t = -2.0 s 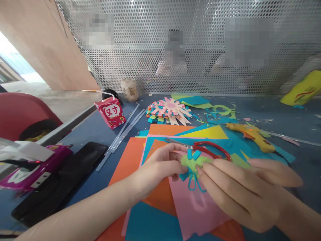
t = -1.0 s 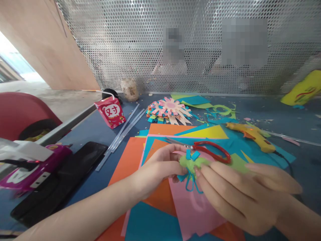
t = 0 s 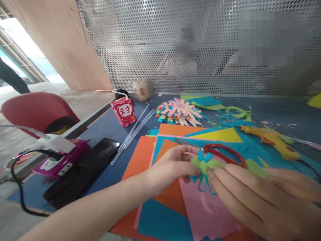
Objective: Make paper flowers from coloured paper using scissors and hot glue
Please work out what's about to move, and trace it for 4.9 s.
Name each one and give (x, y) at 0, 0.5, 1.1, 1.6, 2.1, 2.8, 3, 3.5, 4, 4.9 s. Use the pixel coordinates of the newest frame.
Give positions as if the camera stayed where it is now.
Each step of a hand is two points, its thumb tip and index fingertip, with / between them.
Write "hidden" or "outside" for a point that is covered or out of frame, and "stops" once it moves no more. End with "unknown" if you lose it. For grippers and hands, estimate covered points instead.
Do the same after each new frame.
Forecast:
small green and blue paper flower: (204, 166) (207, 157) (201, 169) (202, 166) (202, 160) (201, 161) stops
left hand: (202, 174)/(201, 156) (194, 149)/(192, 151) (200, 153)/(194, 140) (200, 154)/(197, 142) (192, 145)/(190, 132) (192, 147)/(190, 137) (194, 149)/(192, 140) (199, 155)/(194, 142) stops
right hand: (231, 202)/(209, 184) (211, 158)/(210, 155) (206, 166)/(205, 166) (204, 162)/(206, 162) (205, 157)/(208, 159) (206, 159)/(207, 159) (204, 160)/(206, 160) (204, 161)/(208, 163) (204, 161)/(205, 161) (204, 160)/(205, 160)

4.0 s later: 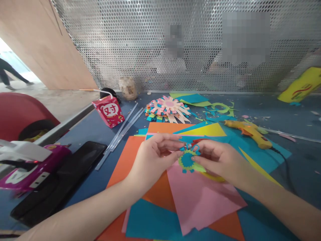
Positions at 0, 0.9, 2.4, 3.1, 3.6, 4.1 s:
small green and blue paper flower: (188, 159) (187, 160) (190, 162) (191, 160) (191, 161) (209, 122)
left hand: (185, 152)/(181, 140) (185, 152)/(180, 140) (183, 152)/(183, 141) (196, 164)/(186, 144) (191, 155)/(185, 143) (164, 145)/(168, 134)
right hand: (191, 157)/(192, 157) (190, 156)/(192, 156) (217, 177)/(200, 171) (215, 183)/(199, 179) (217, 181)/(199, 175) (213, 124)/(218, 121)

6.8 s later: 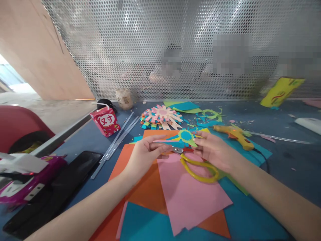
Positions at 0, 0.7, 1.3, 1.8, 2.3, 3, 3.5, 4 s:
small green and blue paper flower: (186, 136) (188, 132) (192, 131) (186, 138) (190, 132) (179, 152) (178, 159) hidden
left hand: (171, 146)/(168, 138) (192, 183)/(168, 132) (175, 150)/(164, 130) (188, 169)/(170, 133) (190, 210)/(188, 158) (176, 154)/(169, 138) (174, 155)/(172, 146) (210, 155)/(205, 144)
right hand: (191, 139)/(193, 135) (191, 139)/(195, 134) (194, 138)/(197, 133) (190, 142)/(192, 136) (195, 134)/(199, 130) (188, 150)/(187, 142) unknown

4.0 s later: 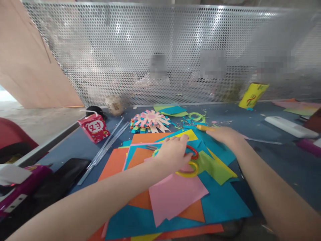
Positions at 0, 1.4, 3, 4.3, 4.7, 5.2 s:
yellow hot glue gun: hidden (183, 128) (189, 130) (185, 129) (184, 127) (179, 128)
small blue paper strip: hidden (151, 136) (146, 138) (144, 136) stops
left hand: (190, 154)/(187, 144) (152, 138)/(150, 133) (146, 137)/(145, 133) (146, 135)/(143, 133) stops

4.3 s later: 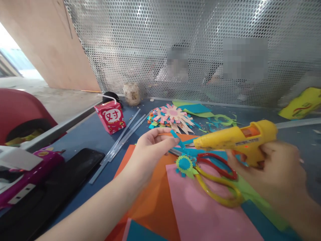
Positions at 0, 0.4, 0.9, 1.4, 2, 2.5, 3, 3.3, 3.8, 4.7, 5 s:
small green and blue paper flower: (185, 165) (185, 165) (185, 165) (185, 165) (185, 165) (185, 165) (185, 165) (185, 165) (187, 164) (198, 178) (208, 173)
yellow hot glue gun: (241, 140) (235, 136) (227, 135) (243, 129) (240, 135) (265, 124) (261, 139) (258, 148) stops
small blue paper strip: (177, 139) (176, 137) (177, 136) (179, 138) (184, 139) (175, 131) (177, 133) (176, 136) (176, 136) (177, 138) (187, 142)
left hand: (181, 138)/(174, 134) (179, 137)/(172, 132) (182, 137)/(172, 133) (182, 136)/(175, 136) (186, 139)/(177, 135) (176, 131)/(167, 130) (179, 133)/(169, 132) (181, 136)/(170, 133) (178, 136)/(171, 133) (180, 139)/(172, 135) (190, 144)/(180, 140)
right hand: (227, 151)/(243, 161) (224, 153)/(241, 150) (222, 150)/(239, 144) (239, 137)/(248, 139) (242, 141)/(244, 141) (260, 132)/(272, 138) unknown

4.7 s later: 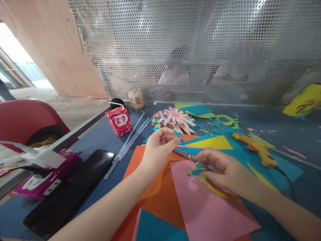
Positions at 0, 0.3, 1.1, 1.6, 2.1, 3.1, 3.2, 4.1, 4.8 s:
small green and blue paper flower: (199, 172) (207, 167) hidden hidden (232, 175) (223, 168) (222, 167) (212, 166) (211, 168)
small blue paper strip: (179, 137) (187, 140) hidden hidden (231, 185) (205, 156) (205, 157) (197, 153) (196, 154)
left hand: (181, 139)/(175, 135) (190, 142)/(181, 139) unknown
right hand: (199, 171)/(195, 161) (209, 165)/(209, 151) unknown

